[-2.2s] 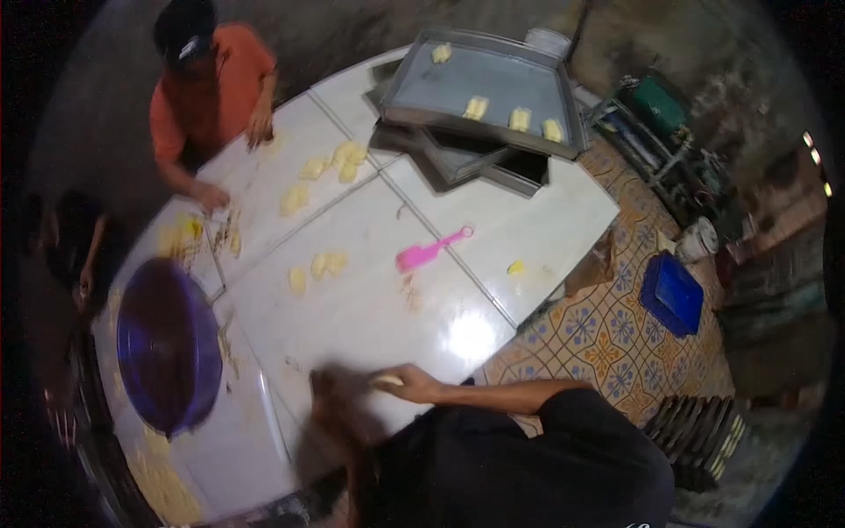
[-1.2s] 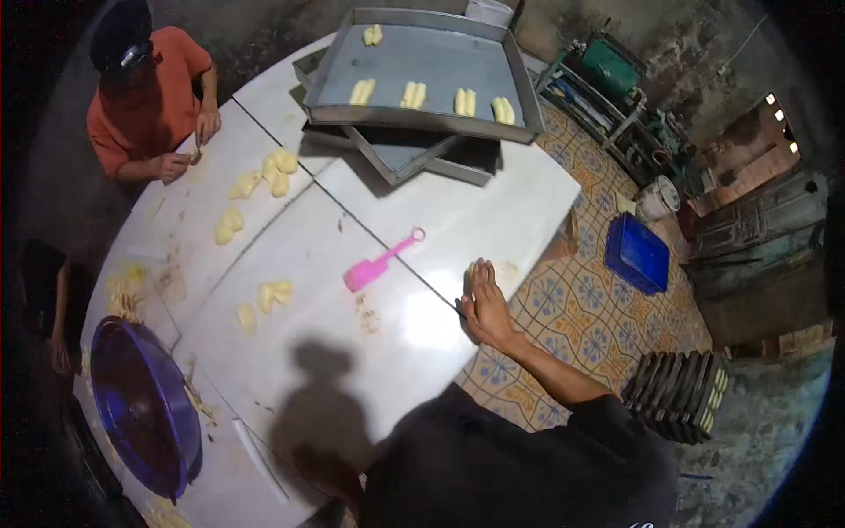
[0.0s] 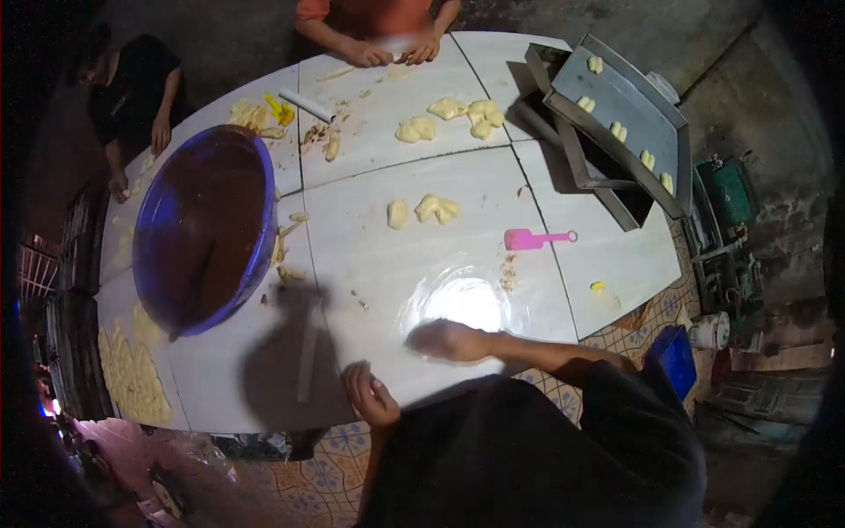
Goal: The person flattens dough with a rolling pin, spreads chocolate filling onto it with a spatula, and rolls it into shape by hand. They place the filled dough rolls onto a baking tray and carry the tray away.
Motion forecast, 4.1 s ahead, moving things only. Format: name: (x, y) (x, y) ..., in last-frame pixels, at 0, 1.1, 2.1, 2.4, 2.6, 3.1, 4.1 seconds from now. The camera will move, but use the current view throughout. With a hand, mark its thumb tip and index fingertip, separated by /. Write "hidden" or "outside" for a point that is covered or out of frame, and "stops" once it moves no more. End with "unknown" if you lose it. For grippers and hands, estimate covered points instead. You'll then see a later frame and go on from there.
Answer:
pink spatula: (535, 239) (535, 239) (535, 239) (535, 239) (535, 239) (535, 239) (517, 243)
white rolling pin: (308, 359) (308, 359) (308, 359) (308, 359) (312, 341) (453, 354) (319, 343)
pale dough piece: (428, 207) (408, 368) (446, 339) (445, 326) (442, 329) (449, 331) (433, 336)
pale dough piece: (448, 209) (571, 311) (543, 284) stops
left hand: (373, 375)/(369, 361) (393, 350)/(402, 348) (464, 357)/(446, 317) (455, 356)/(421, 315) (314, 345)/(289, 337) (407, 364)/(408, 345) (337, 343)/(324, 319)
right hand: (422, 352)/(414, 350) (578, 286)/(578, 287) (455, 346)/(442, 321) (460, 336)/(451, 313) (463, 333)/(454, 308) (469, 352)/(466, 333) (528, 246)/(525, 235)

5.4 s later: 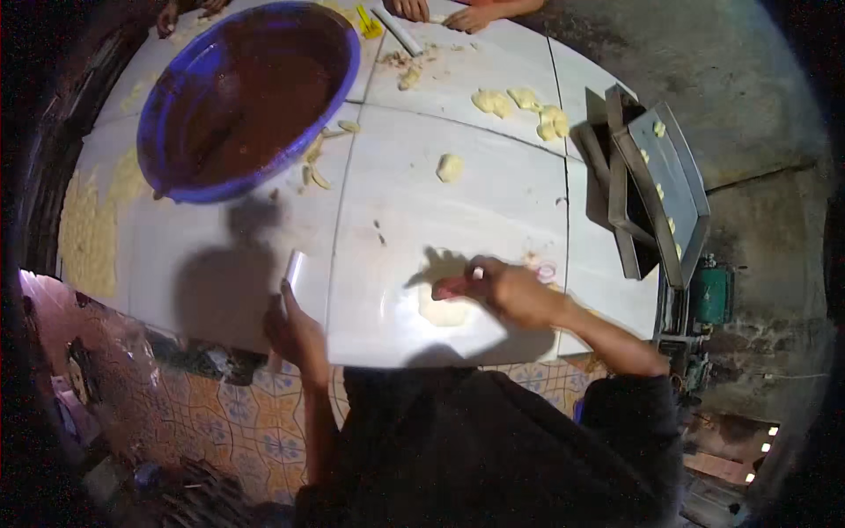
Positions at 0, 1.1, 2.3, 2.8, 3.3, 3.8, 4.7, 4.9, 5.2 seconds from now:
pink spatula: (473, 284) (553, 244) stops
white rolling pin: (285, 304) (291, 303) (282, 271) (282, 271) (282, 271) (282, 271) (282, 271) (282, 271) (379, 290)
pale dough piece: (444, 305) (444, 305) (443, 281) (441, 271) (438, 247) (442, 350) stops
pale dough piece: (547, 291) (547, 291) (547, 291) (547, 291) (547, 291) (543, 295) (439, 292) (444, 290) (475, 304)
thin banana slice: (318, 177) (325, 177) (434, 282) hidden hidden hidden hidden hidden hidden
left hand: (301, 315)/(283, 282) (299, 307)/(284, 277) (418, 291)/(427, 280) (434, 278)/(413, 244) (424, 249)/(431, 213) (413, 343)/(411, 317) (464, 330)/(450, 277) (393, 291)/(367, 251) (338, 299)/(338, 281)
right hand: (478, 296)/(453, 289) (325, 188)/(322, 173) (459, 293)/(452, 281) (443, 283)/(451, 250) (451, 254)/(449, 235) (539, 292)/(551, 274) (456, 312)/(453, 282) (463, 309)/(463, 283) (471, 320)/(480, 294)

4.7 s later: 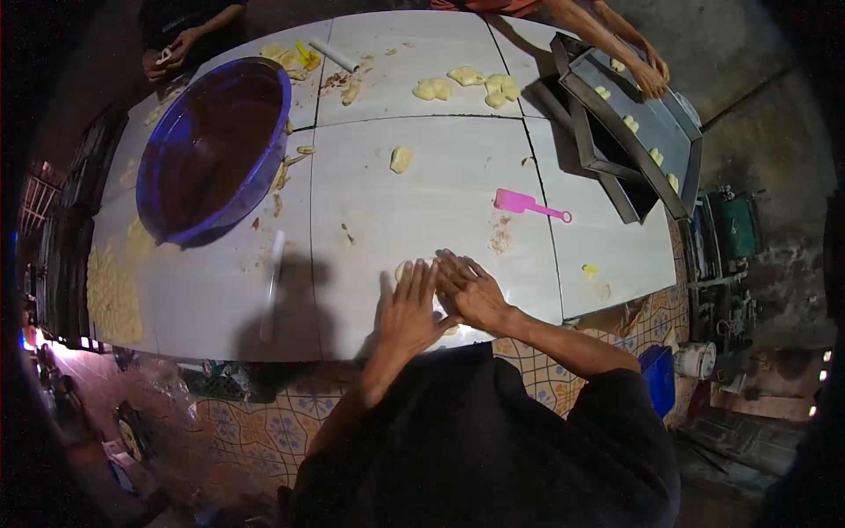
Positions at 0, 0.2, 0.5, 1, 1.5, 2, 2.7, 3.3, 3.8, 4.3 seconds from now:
pink spatula: (527, 205) (527, 205) (527, 205) (527, 205) (527, 205) (440, 161) (250, 179) (441, 286) (513, 248) (529, 236)
white rolling pin: (272, 284) (272, 284) (369, 288) (421, 300) (429, 229) (294, 310) (275, 336) (277, 342) (276, 342) (276, 333)
pale dough piece: (420, 277) (424, 274) (444, 277) (427, 279) stops
left hand: (455, 310)/(428, 260) (380, 286)/(345, 252) (336, 305)/(334, 289) (395, 317)/(391, 293) (411, 190)/(389, 148) (312, 296)/(292, 276) (295, 321)/(284, 303) (284, 321)/(271, 301) (290, 319)/(273, 296) (298, 319)/(277, 292)
right hand: (448, 296)/(438, 267) (451, 290)/(445, 265) (452, 297)/(452, 267) (440, 303)/(440, 283) (488, 195)/(492, 183) (451, 166)/(435, 157) (255, 181)/(261, 178) (445, 307)/(434, 280) (521, 245)/(518, 223) (294, 225)/(286, 219)

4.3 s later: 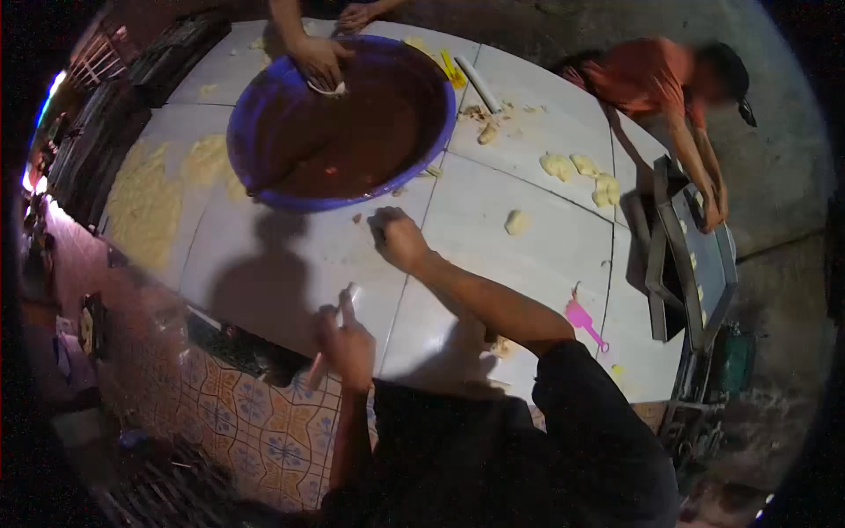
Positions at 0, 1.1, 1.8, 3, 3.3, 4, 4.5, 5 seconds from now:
white rolling pin: (334, 334) (348, 320) stops
pale dough piece: (483, 381) (483, 381) (483, 381) (637, 307) (737, 217) (687, 207) stops
pale dough piece: (496, 346) (495, 325) (495, 296) (645, 311) (741, 221) (691, 211) stops
left hand: (350, 322)/(342, 290) (481, 328)/(491, 311) (486, 253)/(472, 220) (635, 386)/(635, 290) (491, 315)/(488, 301) (407, 336)/(403, 325) (403, 335)/(398, 321) (422, 346)/(419, 330)
right hand: (380, 230)/(374, 220) (500, 337)/(499, 322) (519, 267)/(528, 250) (638, 328)/(634, 301) (732, 219)/(734, 213) (619, 360)/(636, 346) (544, 383)/(560, 364) (495, 299)/(519, 271)

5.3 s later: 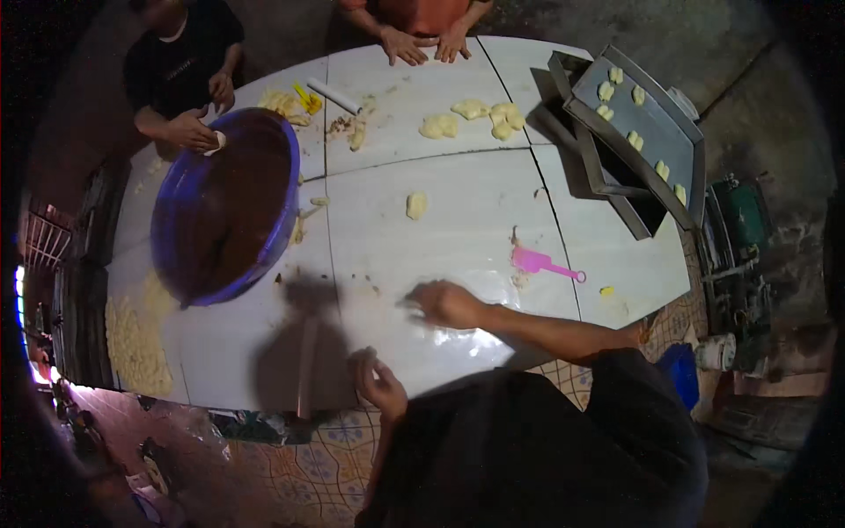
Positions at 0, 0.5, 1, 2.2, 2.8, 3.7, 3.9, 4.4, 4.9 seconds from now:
pink spatula: (543, 265) (543, 265) (543, 265) (543, 265) (531, 265) (263, 245) (277, 229) (470, 326) (527, 283)
white rolling pin: (306, 367) (306, 367) (306, 367) (434, 297) (364, 302) (315, 379) (316, 377) (318, 372) (319, 370)
pale dough piece: (416, 205) (443, 308) (452, 341) (459, 330) (441, 323) stops
left hand: (376, 358)/(374, 349) (436, 310)/(437, 296) (469, 354)/(445, 313) (404, 285)/(381, 259) (367, 301)/(361, 275) (338, 365)/(319, 357) (330, 371)/(314, 356) (321, 362)/(309, 344) (328, 367)/(313, 348)
right hand: (417, 320)/(409, 305) (446, 300)/(440, 289) (459, 342)/(449, 318) (454, 284)/(454, 268) (539, 265)/(539, 251) (269, 250)/(265, 253) (289, 224)/(287, 236) (472, 341)/(462, 325) (508, 263)/(505, 254)

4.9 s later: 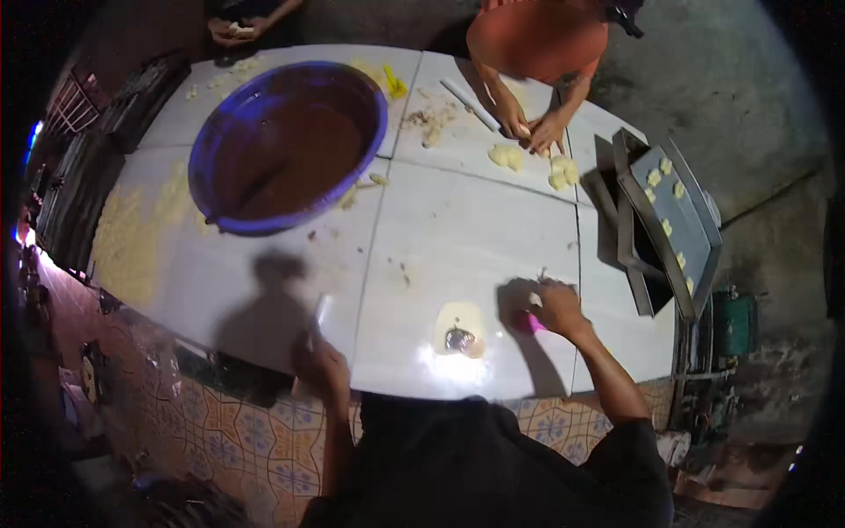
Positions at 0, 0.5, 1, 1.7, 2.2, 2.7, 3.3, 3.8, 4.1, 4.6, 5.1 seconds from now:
white rolling pin: (312, 343) (311, 329) (334, 321) stops
pale dough piece: (459, 331) (459, 331) (459, 327) (466, 323) (460, 288) (467, 340) (460, 380) stops
pale dough piece: hidden hidden (562, 180) (562, 180) (562, 180) (562, 180) (562, 180) (562, 180) (562, 180) (544, 193) (469, 337)
thin banana slice: (379, 178) (376, 202) (460, 328) hidden hidden hidden hidden hidden hidden hidden hidden
left hand: (319, 343)/(311, 320) (325, 331)/(312, 302) (438, 354)/(444, 339) (452, 335)/(461, 317) (453, 269)/(439, 239) (437, 336)/(451, 313) (389, 362)/(386, 340) (379, 352)/(377, 342) (373, 358)/(369, 347) (365, 361)/(357, 353) (451, 332)/(451, 315)
right hand: (528, 298)/(527, 289) (389, 207)/(387, 205) (474, 349)/(471, 335) (469, 334)/(467, 318) (461, 271)/(472, 250) (473, 349)/(466, 334) (561, 365)/(567, 351) (463, 297)/(480, 264) (438, 352)/(424, 340) (528, 195)/(534, 192) (467, 333)/(462, 319)

